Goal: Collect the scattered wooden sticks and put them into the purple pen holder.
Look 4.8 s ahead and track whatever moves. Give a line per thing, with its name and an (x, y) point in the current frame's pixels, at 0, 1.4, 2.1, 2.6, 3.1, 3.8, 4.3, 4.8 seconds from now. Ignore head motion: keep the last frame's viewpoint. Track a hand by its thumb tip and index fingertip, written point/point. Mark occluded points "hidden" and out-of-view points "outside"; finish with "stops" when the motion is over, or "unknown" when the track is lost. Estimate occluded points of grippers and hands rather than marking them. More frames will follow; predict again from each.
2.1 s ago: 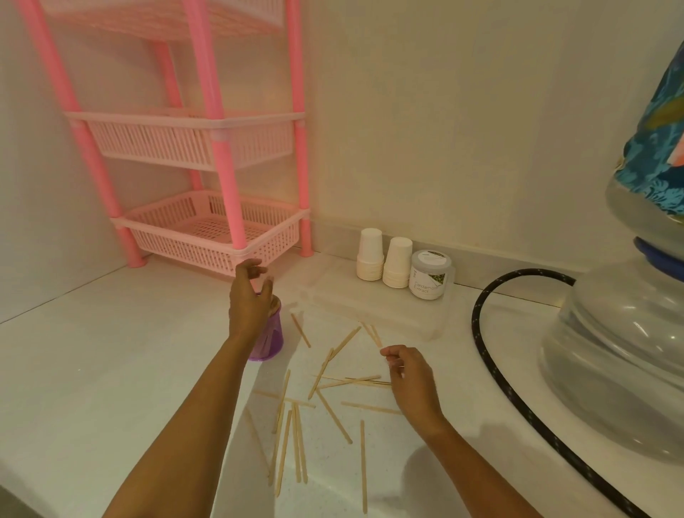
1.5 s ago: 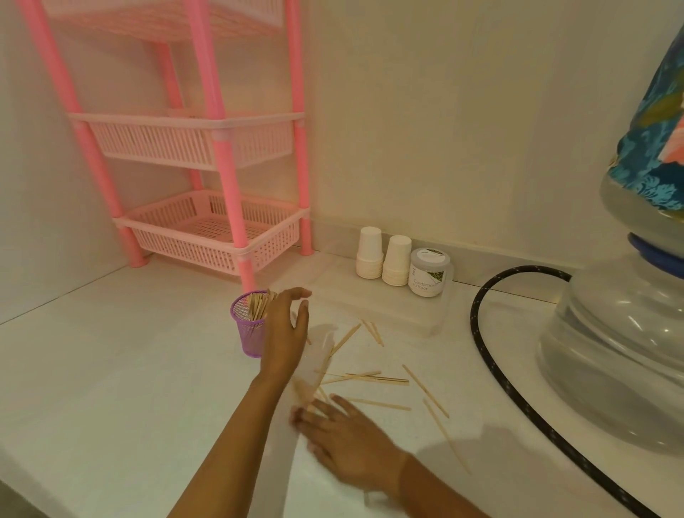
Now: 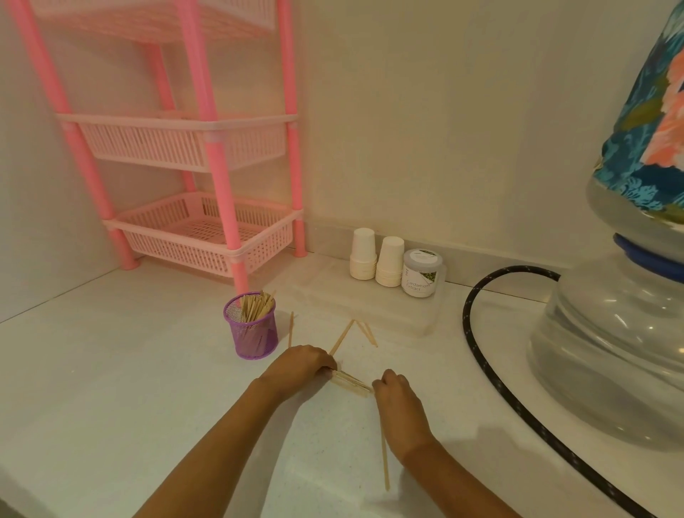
bunch of wooden sticks: (346, 380) (244, 297) hidden hidden hidden hidden hidden hidden
bunch of wooden sticks: hidden (323, 362) (323, 362) (322, 362) (334, 367) (324, 356) (342, 332) (346, 334)
small bunch of wooden sticks: hidden (370, 381) (375, 401) (372, 397) (379, 407) (375, 367) (369, 329) (364, 325)
left hand: (331, 365)/(340, 362) (247, 289)/(242, 276) (292, 285)/(280, 263) (327, 370)/(310, 363) (312, 365)/(315, 363) (313, 349)/(313, 353) (338, 336)/(332, 336) (337, 342)/(333, 340)
right hand: (390, 396)/(373, 381) (391, 386)/(378, 372) (366, 421)/(392, 400) (395, 410)/(389, 389) (376, 426)/(393, 407) (378, 373)/(383, 387) (374, 333)/(384, 335) (379, 338)/(376, 338)

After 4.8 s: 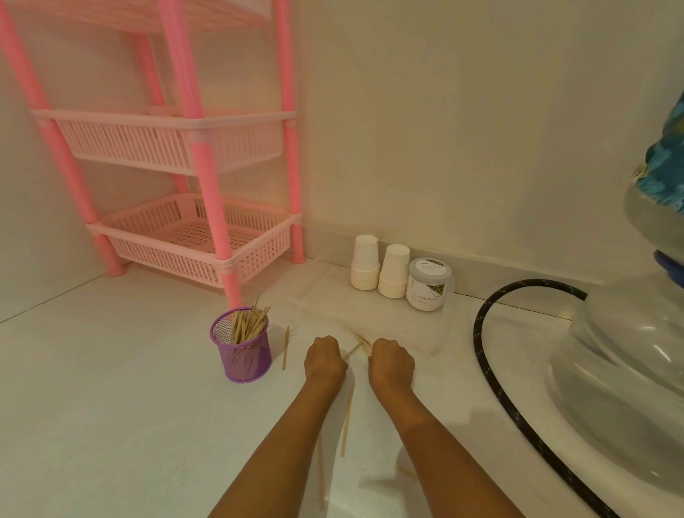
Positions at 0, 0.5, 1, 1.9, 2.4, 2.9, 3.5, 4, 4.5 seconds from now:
bunch of wooden sticks: (346, 354) (333, 355) (345, 359) (324, 363) (323, 366) (326, 369) (292, 340) (278, 373) (288, 358)
small bunch of wooden sticks: (366, 343) (360, 360) (350, 362) hidden hidden hidden hidden hidden hidden
small bunch of wooden sticks: hidden hidden hidden hidden hidden hidden (334, 410) (320, 417) (324, 416)
left hand: (336, 362)/(332, 359) (327, 372)/(336, 368) (331, 331)/(357, 354) (312, 349)/(316, 349) (315, 349)/(326, 341) (318, 349)/(330, 340) (292, 331)/(309, 330) (282, 366)/(282, 362) (282, 354)/(284, 347)
right hand: (383, 359)/(379, 358) (374, 382)/(376, 381) (341, 375)/(349, 382) (346, 360)/(340, 355) (352, 368)/(340, 360) (363, 353)/(353, 345) (341, 383)/(345, 361) (329, 410)/(311, 394) (333, 409)/(326, 413)

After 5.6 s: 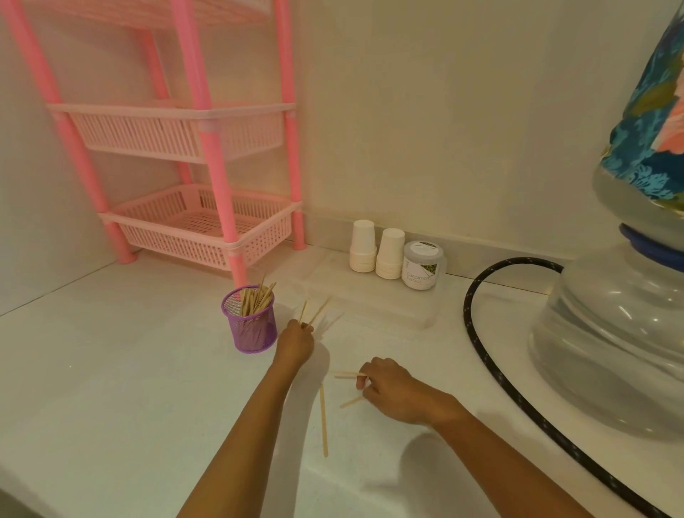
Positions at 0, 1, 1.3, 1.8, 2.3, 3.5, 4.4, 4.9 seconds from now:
bunch of wooden sticks: (306, 324) (314, 368) (316, 396) (328, 374) (311, 368) (363, 376) (343, 344) (337, 334)
small bunch of wooden sticks: (354, 376) (411, 410) (416, 425) (423, 391) (423, 429) (365, 370) hidden hidden
left hand: (300, 331)/(304, 329) (317, 376)/(309, 380) (322, 394)/(317, 386) (334, 382)/(321, 380) (316, 371)/(328, 364) (336, 325)/(383, 348) (319, 322)/(331, 328) (327, 313)/(340, 317)
right hand: (364, 382)/(361, 382) (407, 429)/(411, 410) (421, 425)/(424, 422) (430, 404)/(435, 423) (423, 437)/(425, 419) (364, 358)/(369, 360) (361, 340)/(354, 330) (386, 345)/(375, 347)

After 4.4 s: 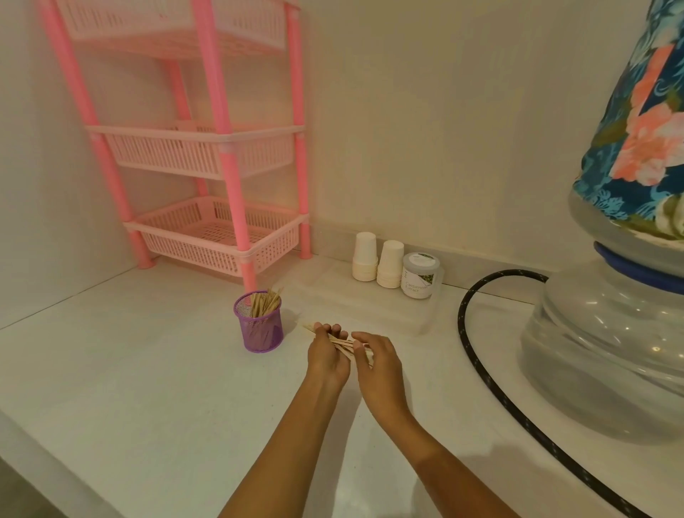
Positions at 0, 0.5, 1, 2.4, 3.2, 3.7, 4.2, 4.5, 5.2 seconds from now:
bunch of wooden sticks: (342, 344) (337, 335) (324, 319) (254, 291) hidden hidden hidden hidden hidden
wooden stick: hidden hidden hidden (205, 321) (208, 320) (223, 320) (221, 323) (208, 286) (251, 299)
wooden stick: hidden hidden hidden (266, 377) (287, 368) (299, 363) (316, 335) (317, 327) (322, 318)
left hand: (322, 324)/(332, 330) (329, 315)/(340, 319) (330, 310)/(342, 315) (248, 273)/(250, 272) (211, 324)/(211, 312) (207, 329)/(210, 328) (214, 335)/(211, 335) (205, 278)/(202, 277) (254, 300)/(254, 295)
right hand: (358, 340)/(352, 331) (382, 346)/(372, 349) (376, 331)/(348, 331) (319, 357)/(314, 351) (306, 377)/(305, 374) (309, 373)/(307, 357) (318, 342)/(312, 342) (316, 333)/(312, 331) (322, 321)/(317, 320)

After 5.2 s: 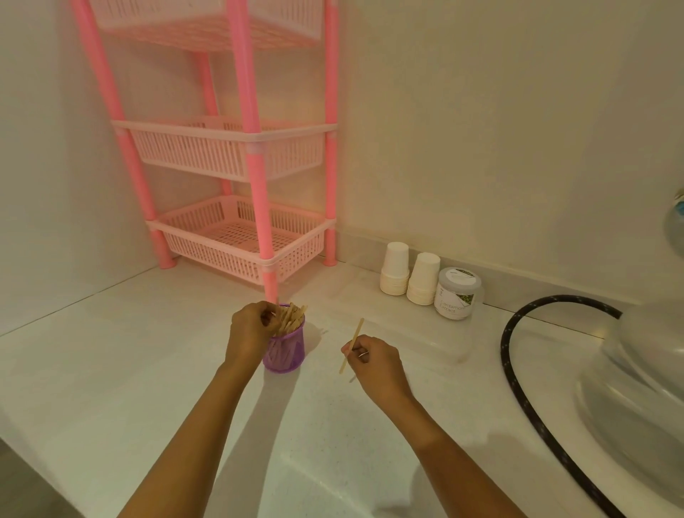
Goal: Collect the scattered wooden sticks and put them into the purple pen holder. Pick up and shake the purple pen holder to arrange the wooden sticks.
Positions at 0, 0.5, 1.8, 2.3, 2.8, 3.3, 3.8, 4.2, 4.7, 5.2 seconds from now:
purple mesh pen holder: (284, 342) (284, 342) (286, 338) (353, 346) (397, 366) (423, 391) (432, 399) (429, 395) (423, 405) (426, 402)
wooden stick: (352, 345) (331, 332) hidden hidden hidden hidden hidden hidden hidden hidden
left hand: (276, 317)/(276, 311) (335, 316)/(338, 306) (307, 335)/(258, 298) (361, 373)/(338, 299) (399, 394)/(378, 327) (418, 414)/(395, 341) (421, 422)/(405, 353) (424, 417)/(401, 352) (412, 432)/(397, 359) (423, 424)/(405, 360)
right hand: (350, 347)/(344, 344) (333, 329)/(329, 328) (356, 355)/(355, 336) (331, 377)/(356, 316) (362, 389)/(394, 333) (383, 410)/(412, 346) (395, 429)/(413, 355) (385, 412)/(414, 352) (389, 423)/(414, 365) (388, 423)/(413, 362)

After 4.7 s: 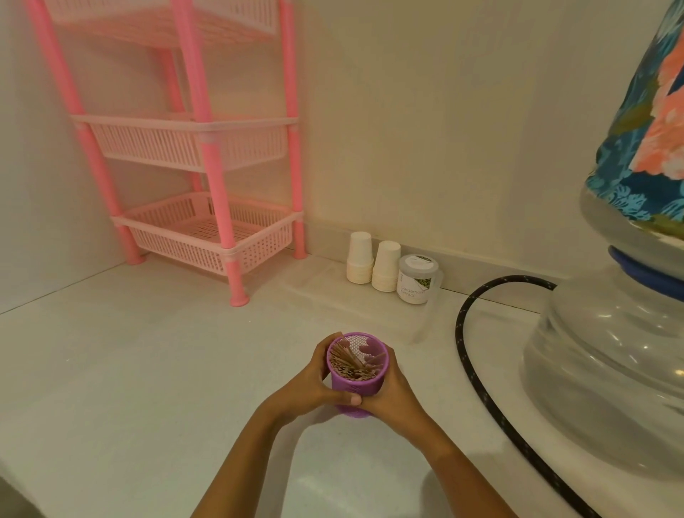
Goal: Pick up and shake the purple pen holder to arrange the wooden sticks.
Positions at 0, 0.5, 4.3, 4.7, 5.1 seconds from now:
purple mesh pen holder: (357, 370) (358, 365) (368, 357) (368, 354) (366, 343)
left hand: (359, 402)/(348, 337) (367, 394)/(354, 336) (375, 373)/(366, 325) (380, 368)/(363, 321) (380, 355)/(355, 297)
right hand: (336, 394)/(363, 340) (333, 394)/(361, 338) (336, 365)/(376, 323) (347, 360)/(381, 320) (343, 346)/(373, 309)

